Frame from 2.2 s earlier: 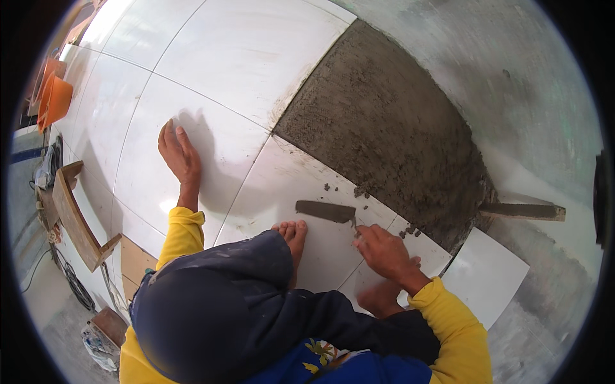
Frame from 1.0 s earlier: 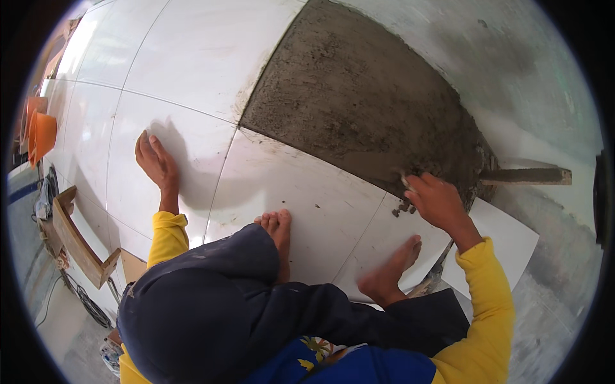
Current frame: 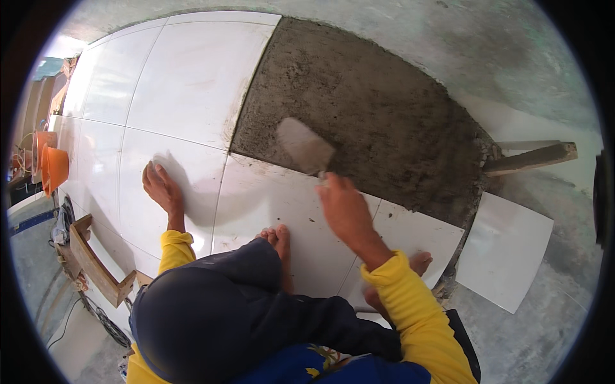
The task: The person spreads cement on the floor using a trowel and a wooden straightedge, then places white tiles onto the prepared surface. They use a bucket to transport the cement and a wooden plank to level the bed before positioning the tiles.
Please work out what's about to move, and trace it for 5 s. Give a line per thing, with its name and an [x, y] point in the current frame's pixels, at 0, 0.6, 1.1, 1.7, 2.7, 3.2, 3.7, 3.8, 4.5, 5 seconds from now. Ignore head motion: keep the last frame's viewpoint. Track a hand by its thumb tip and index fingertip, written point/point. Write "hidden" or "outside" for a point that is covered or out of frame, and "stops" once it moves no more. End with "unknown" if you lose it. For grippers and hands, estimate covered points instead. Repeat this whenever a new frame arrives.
metal trowel with wooden handle: [311, 154] [289, 127] [318, 79] [327, 88] [356, 131] [356, 144] [366, 144] stops
left hand: [159, 166]/[150, 162] [160, 167]/[152, 162] [161, 167]/[152, 163] [249, 98]/[249, 91] [286, 85]/[285, 77] [280, 81]/[280, 79] [275, 78]/[281, 76] [276, 77]/[281, 76] [281, 80]/[284, 78] [275, 79]/[281, 76]
right hand: [326, 191]/[336, 179] [315, 155]/[323, 146] [330, 96]/[336, 103] [342, 111]/[355, 107] [356, 169]/[365, 162] [357, 184]/[366, 176] [365, 183]/[374, 177] stops

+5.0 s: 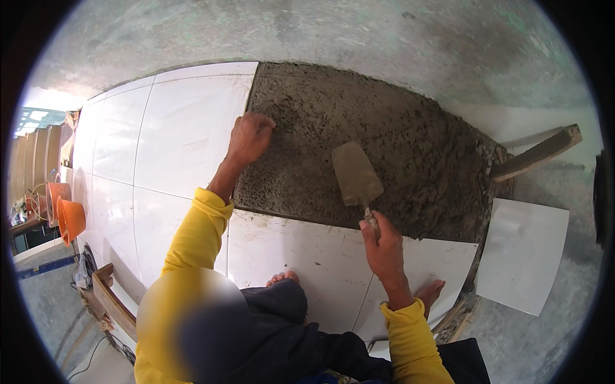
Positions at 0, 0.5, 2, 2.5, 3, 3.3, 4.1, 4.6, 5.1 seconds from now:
metal trowel with wooden handle: [360, 184] [360, 183] [371, 220] [455, 218] [345, 159] [337, 122] [361, 148] [341, 151] [253, 102]
left hand: [263, 129]/[269, 124] [265, 132]/[273, 124] [451, 184]/[462, 146] [193, 158]/[193, 152] [185, 200]/[172, 197] [187, 199]/[176, 196] stops
right hand: [363, 224]/[373, 214] [364, 223]/[373, 213] [372, 259]/[373, 253] [456, 239]/[451, 241] [358, 189]/[358, 184] [344, 153]/[355, 143] [358, 164]/[363, 172] [326, 160]/[327, 165] [253, 110]/[248, 123]

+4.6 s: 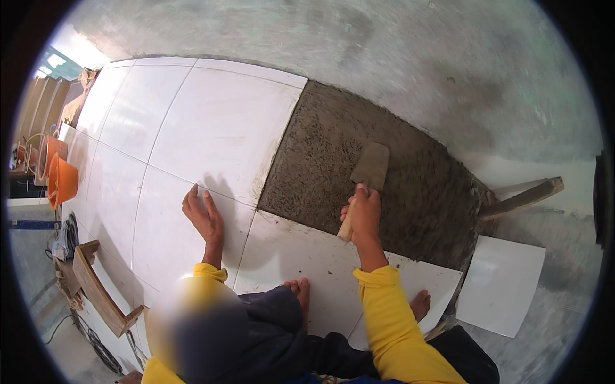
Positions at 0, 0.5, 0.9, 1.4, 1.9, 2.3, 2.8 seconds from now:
metal trowel with wooden handle: [368, 176] [300, 114] [324, 163] [314, 116] [395, 155] [337, 143] [336, 179]
right hand: [355, 181]/[351, 186] [300, 121]/[291, 132] [316, 182]/[316, 187] [301, 124]/[301, 131] [376, 150]/[372, 154] [322, 157]/[327, 160] [329, 203]/[332, 201]

